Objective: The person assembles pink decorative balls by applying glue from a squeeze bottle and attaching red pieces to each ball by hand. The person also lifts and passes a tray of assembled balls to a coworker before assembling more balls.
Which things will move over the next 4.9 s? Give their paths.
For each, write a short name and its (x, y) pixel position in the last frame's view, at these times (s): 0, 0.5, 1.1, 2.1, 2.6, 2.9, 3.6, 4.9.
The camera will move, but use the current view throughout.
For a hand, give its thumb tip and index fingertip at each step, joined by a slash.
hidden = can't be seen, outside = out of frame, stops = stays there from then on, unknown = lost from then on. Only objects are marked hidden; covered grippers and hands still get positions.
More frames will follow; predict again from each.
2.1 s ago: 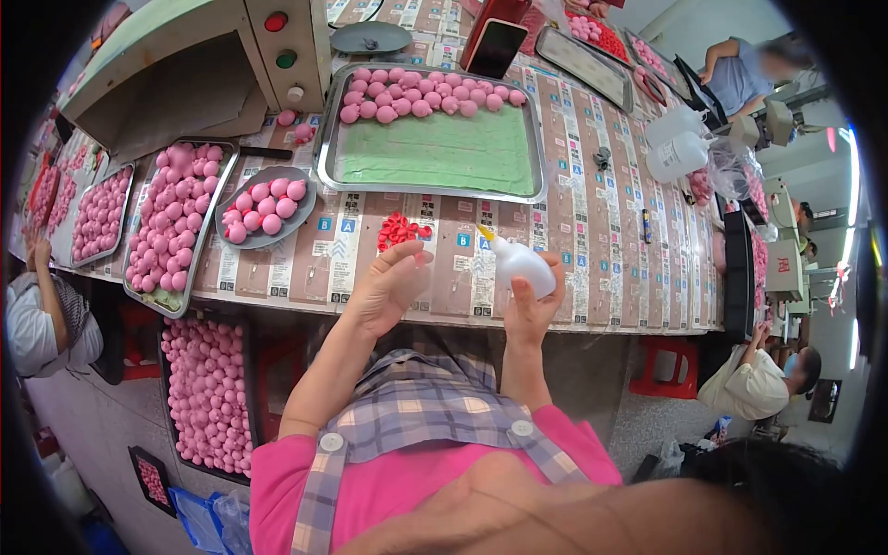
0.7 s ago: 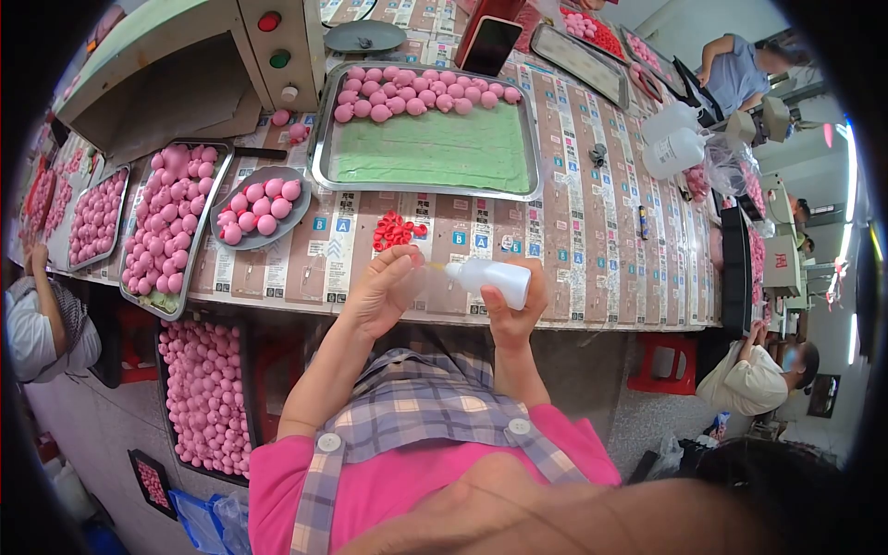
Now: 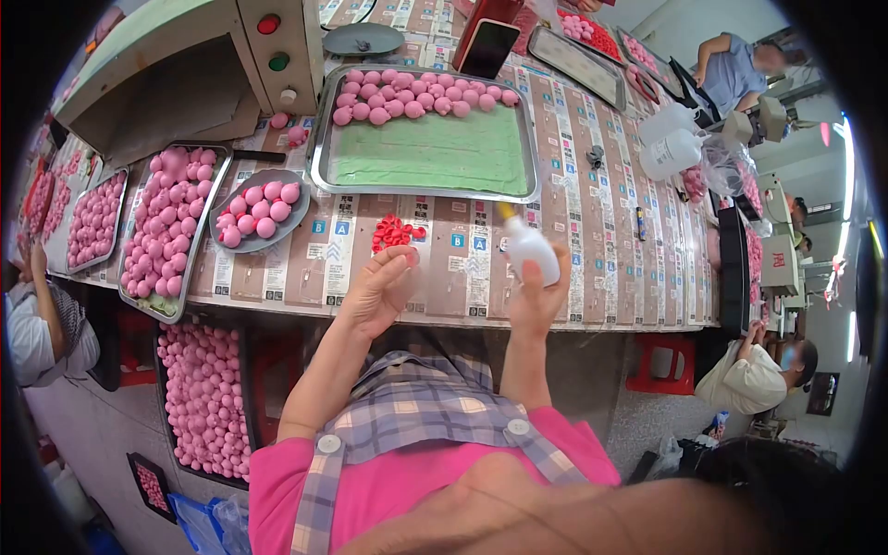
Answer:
white glue squeeze bottle with yellow nozzle: (530, 251) (560, 238) stops
pink ball: (461, 108) (461, 108) (458, 107) (422, 258) (430, 270) (414, 272) (293, 200) (294, 209)
small red piece: hidden (407, 248) (388, 248) hidden hidden hidden hidden hidden
left hand: (401, 261)/(406, 250) (396, 251)/(400, 238) (378, 252)/(381, 239) (403, 266)/(407, 251) (428, 290)/(418, 253) (417, 284)/(411, 253) (309, 215)/(292, 193) (376, 255)/(376, 247)
right hand: (531, 258)/(538, 248) (550, 238)/(568, 230) (457, 109)/(465, 92) (420, 274)/(425, 250) (433, 269)/(428, 258) (434, 263)/(414, 257) (437, 261)/(443, 242) (558, 253)/(584, 245)

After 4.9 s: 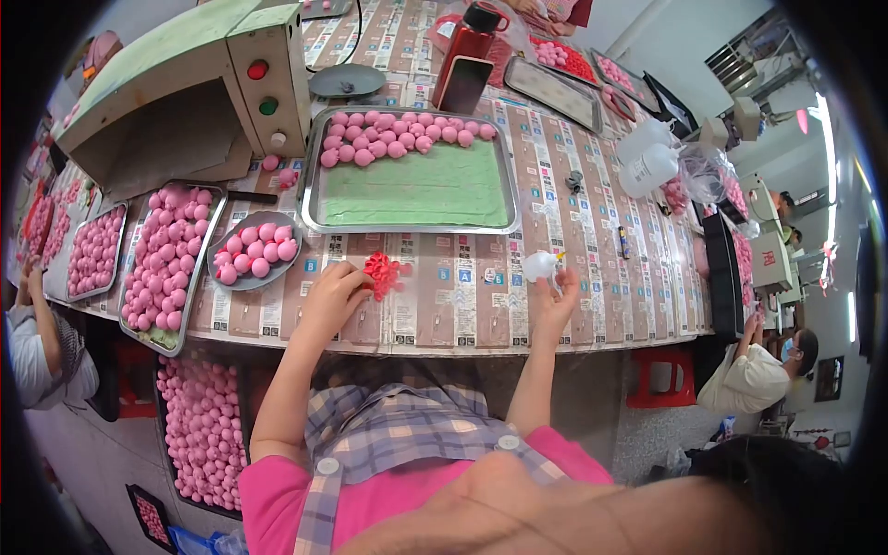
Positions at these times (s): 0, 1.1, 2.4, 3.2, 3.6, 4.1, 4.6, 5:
white glue squeeze bottle with yellow nozzle: (540, 266) (437, 293) (461, 300) (461, 299) (461, 299) (460, 303) (462, 299) (467, 298)
small red piece: (372, 283) hidden (398, 287) hidden hidden hidden hidden hidden
left hand: (365, 291)/(365, 283) (404, 296)/(409, 284) (386, 288)/(390, 278) stops
right hand: (541, 279)/(566, 269) (433, 308)/(437, 285) (455, 307)/(474, 289) (452, 307)/(472, 290) (450, 306)/(468, 293) (447, 312)/(468, 296) (449, 308)/(469, 294) (455, 304)/(475, 288)

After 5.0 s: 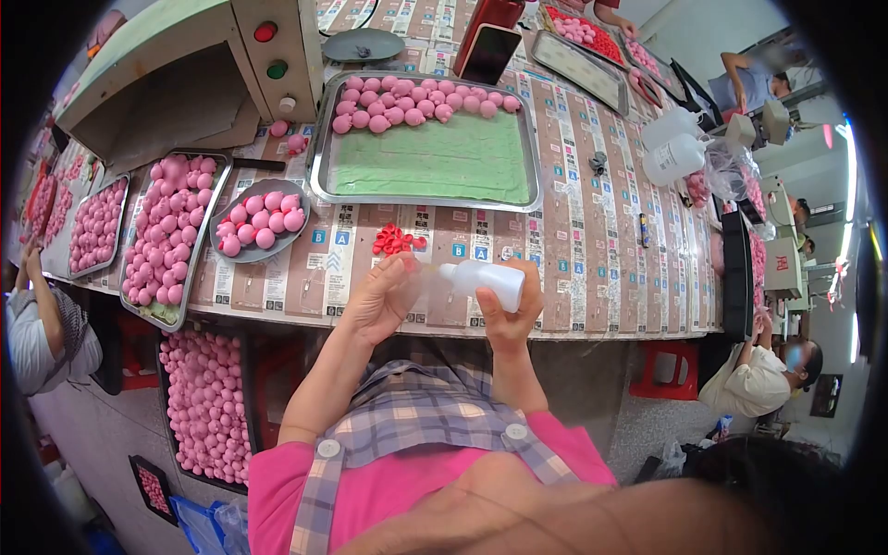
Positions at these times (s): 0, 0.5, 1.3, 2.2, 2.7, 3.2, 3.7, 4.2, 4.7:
white glue squeeze bottle with yellow nozzle: (487, 283) (516, 269) (561, 247) stops
pink ball: (444, 112) (444, 112) (444, 112) (461, 244) (470, 265) (451, 269) (440, 275) (448, 277) (400, 252)
small red piece: hidden (408, 261) (387, 255) (396, 252) (416, 266) (425, 272) hidden hidden hidden
left hand: (397, 264)/(405, 257) (394, 262)/(402, 254) (375, 245)/(379, 236) (390, 258)/(392, 240) (409, 271)/(412, 254) (415, 275)/(423, 263) (418, 279)/(423, 267) (437, 294)/(432, 264) (402, 266)/(388, 240)
right hand: (474, 288)/(495, 272) (508, 272)/(525, 258) (575, 227)/(596, 222) (467, 242)/(455, 221) (484, 259)/(475, 239) (450, 281)/(454, 251) (439, 290)/(443, 265) (438, 286)/(447, 267) (567, 256)/(595, 249)

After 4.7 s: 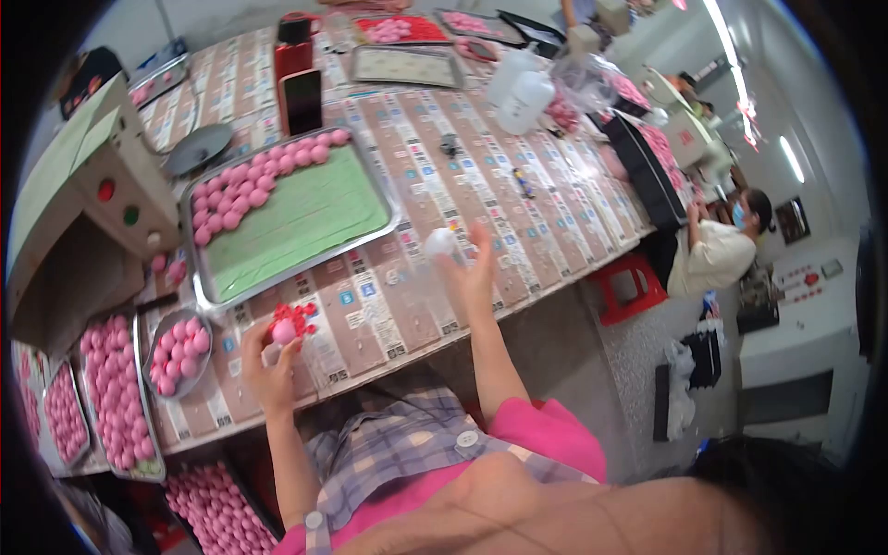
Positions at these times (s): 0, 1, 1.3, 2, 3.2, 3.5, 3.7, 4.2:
blue and yellow lighter: (523, 182) (523, 182) (540, 189) (585, 210) (580, 211) (579, 210) (586, 199) (480, 191)
pink ball: (283, 332) (264, 326) (260, 328) stops
left hand: (296, 340)/(273, 325) (271, 332)/(254, 319) (266, 334)/(252, 323) stops
right hand: (441, 253)/(465, 232) (542, 181)/(556, 174) (517, 175)/(527, 168) (580, 203)/(586, 214) (582, 207)/(585, 215) (581, 206)/(585, 213) (578, 197)/(585, 198) (520, 196)/(536, 191)

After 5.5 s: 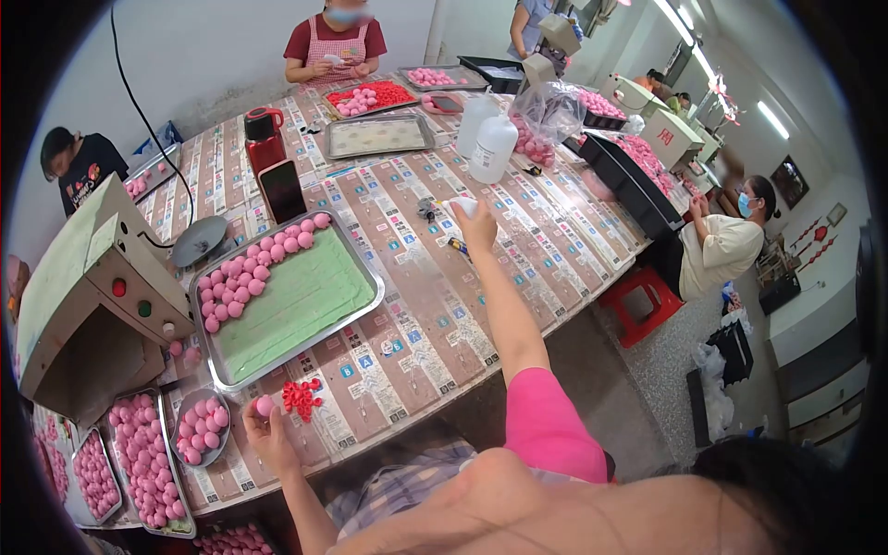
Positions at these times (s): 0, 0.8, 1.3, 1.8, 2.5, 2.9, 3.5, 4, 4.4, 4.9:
white glue squeeze bottle with yellow nozzle: (462, 208) (461, 208) (444, 270) (441, 298) (433, 299) (435, 299) (365, 367) (339, 385) (336, 387) (365, 377)
pink ball: (265, 405) (264, 406) (252, 424) (194, 399) stops
left hand: (274, 408)/(259, 399) (275, 409)/(259, 399) (258, 416)/(239, 406) (203, 401)/(187, 396) (307, 389)/(301, 384) (299, 393)/(295, 388) (303, 416)/(297, 402) (330, 407)/(331, 399) (330, 413)/(329, 401) (294, 410)/(295, 399)
right hand: (453, 204)/(473, 206) (459, 201)/(473, 202) (441, 276)/(445, 261) (433, 304)/(449, 286) (427, 307)/(441, 287) (429, 306)/(442, 286) (368, 369)/(372, 348) (336, 390)/(343, 373) (332, 393)/(339, 376) (364, 380)/(373, 360)

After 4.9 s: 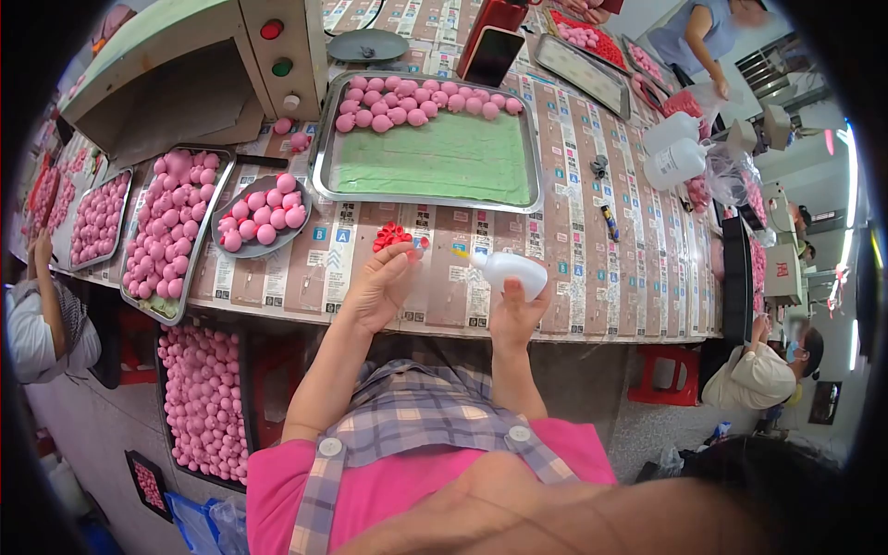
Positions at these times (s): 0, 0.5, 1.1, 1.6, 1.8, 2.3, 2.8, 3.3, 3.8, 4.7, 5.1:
white glue squeeze bottle with yellow nozzle: (513, 273) (490, 283) (484, 283) (484, 283) (514, 269) (578, 238) (588, 237) (589, 217) stops
pink ball: (513, 105) (513, 105) (513, 105) (513, 105) (513, 105) (513, 105) (513, 105) (513, 105) (513, 105) (470, 261) (453, 267)
small red piece: (415, 254) (415, 259) (413, 258) (411, 257) (410, 257) (395, 251) (396, 253) (394, 255) (399, 252) (421, 256) (427, 267)
left hand: (402, 257)/(408, 246) (402, 259)/(409, 250) (403, 260)/(408, 250) (403, 259)/(407, 252) (399, 258)/(404, 248) (386, 247)/(391, 235) (383, 245)/(387, 233) (380, 244)/(386, 234) (386, 241)/(392, 232) (415, 262)/(416, 246) (422, 274)/(425, 258)
right hand: (512, 276)/(521, 262) (481, 287)/(499, 272) (471, 286)/(493, 273) (475, 285)/(495, 273) (511, 270)/(518, 259) (587, 236)/(589, 231) (593, 238)/(592, 227) (579, 219)/(596, 212) (533, 129)/(537, 116) (480, 263)/(474, 246) (451, 280)/(454, 251)

